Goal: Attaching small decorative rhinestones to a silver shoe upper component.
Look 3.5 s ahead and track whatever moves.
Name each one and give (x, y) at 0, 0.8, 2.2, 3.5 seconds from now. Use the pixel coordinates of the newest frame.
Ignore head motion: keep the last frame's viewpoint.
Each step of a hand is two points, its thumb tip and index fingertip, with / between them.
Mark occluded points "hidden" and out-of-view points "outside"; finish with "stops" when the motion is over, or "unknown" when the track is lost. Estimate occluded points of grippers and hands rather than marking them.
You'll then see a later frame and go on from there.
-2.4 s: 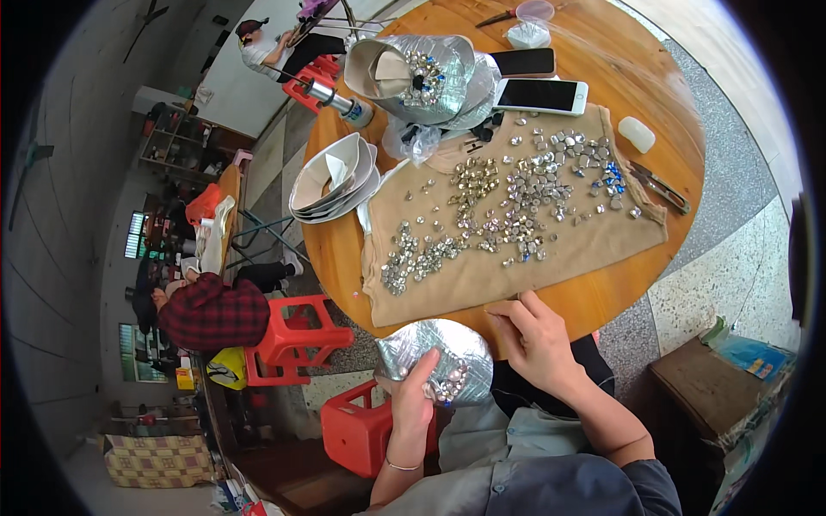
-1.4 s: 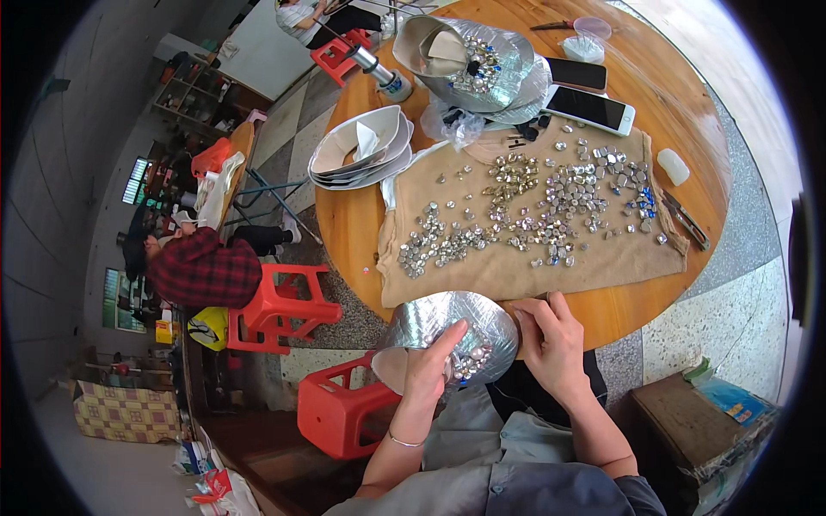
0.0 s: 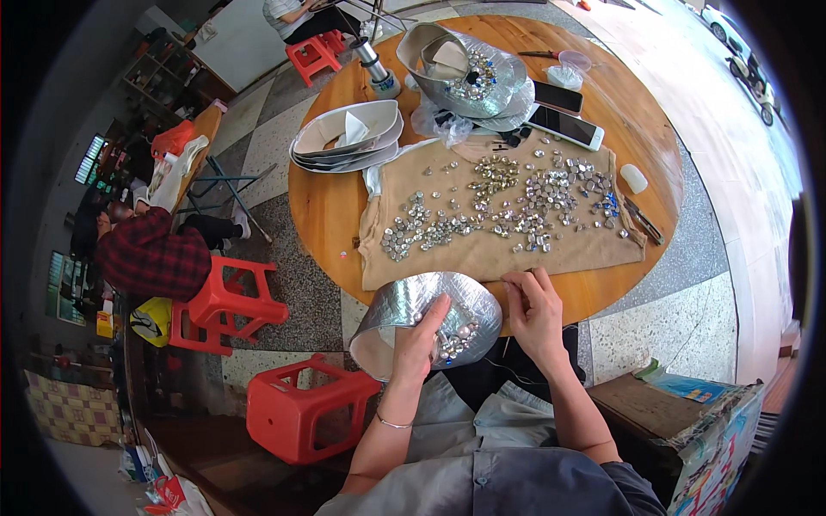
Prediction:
left hand: (444, 298)/(440, 283) (417, 278)/(438, 276) stops

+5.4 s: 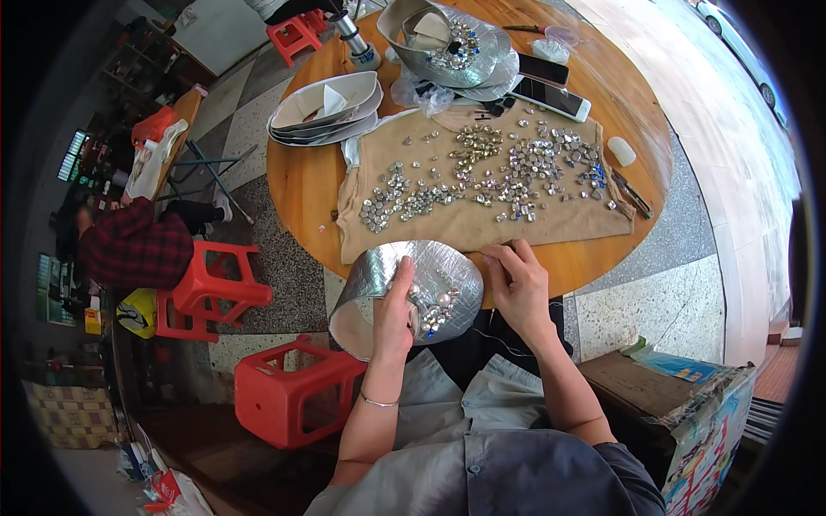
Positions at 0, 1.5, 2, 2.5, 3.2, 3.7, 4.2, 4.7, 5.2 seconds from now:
partly beaded silver shoe upper: (413, 294) (411, 339) (413, 340) (409, 336) (409, 336) (403, 332) (401, 328) (404, 332) (408, 337)
left hand: (406, 262)/(415, 255) (383, 314)/(395, 302) (389, 312)/(410, 300) (388, 311)/(407, 298) (372, 305)/(405, 292) (371, 310)/(401, 296) (376, 311)/(400, 305) (376, 313)/(405, 298) (368, 314)/(397, 297)

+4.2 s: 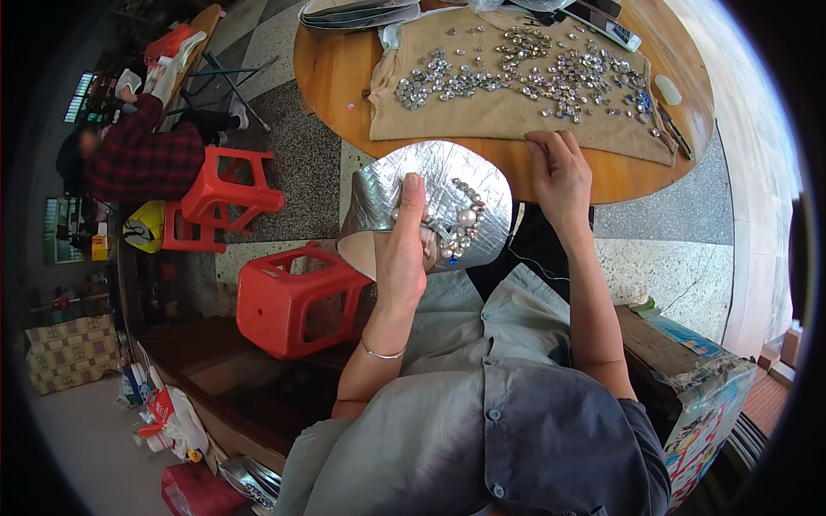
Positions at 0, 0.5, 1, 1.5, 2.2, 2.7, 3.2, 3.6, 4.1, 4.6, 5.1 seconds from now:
partly beaded silver shoe upper: (431, 206) (437, 206) (441, 211) (420, 200) (432, 206) (431, 208) (431, 211) (425, 212) (431, 192) (431, 195) (436, 189)
left hand: (407, 181)/(431, 184) (410, 177)/(441, 171) (400, 178)/(433, 167) (385, 173)/(416, 163) (396, 178)/(419, 171) (397, 181)/(419, 176) (397, 183)/(419, 178) (393, 185)/(413, 180) (415, 177)/(424, 173) (418, 178)/(425, 173) (416, 171)/(426, 170)

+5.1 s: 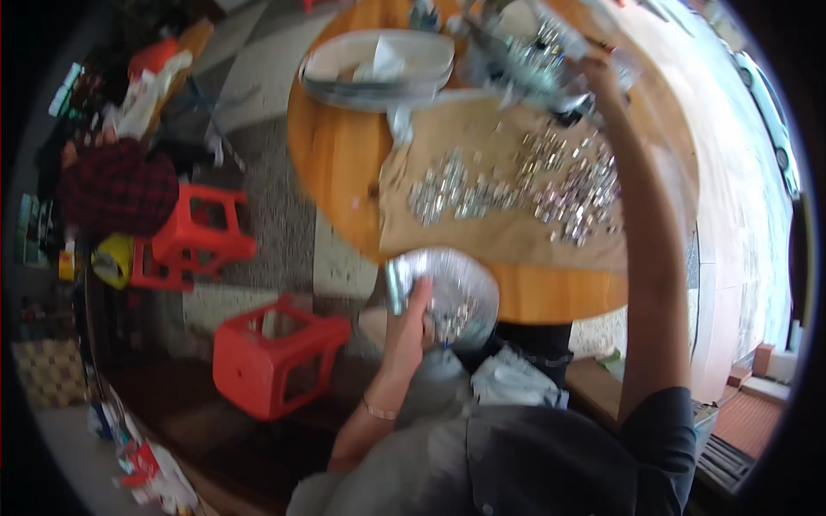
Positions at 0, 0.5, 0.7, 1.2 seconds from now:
partly beaded silver shoe upper: (439, 301) (397, 310) (367, 312) (313, 315)
silver shoe upper with full rhinestone ornament: (527, 49) (544, 45) (530, 41) (513, 14)
left hand: (422, 283)/(428, 276) (366, 288)/(389, 273) (327, 301)/(355, 275) (277, 337)/(289, 297)
right hand: (572, 58)/(578, 64) (585, 36)/(587, 36) (580, 38)/(583, 38) (556, 1)/outside

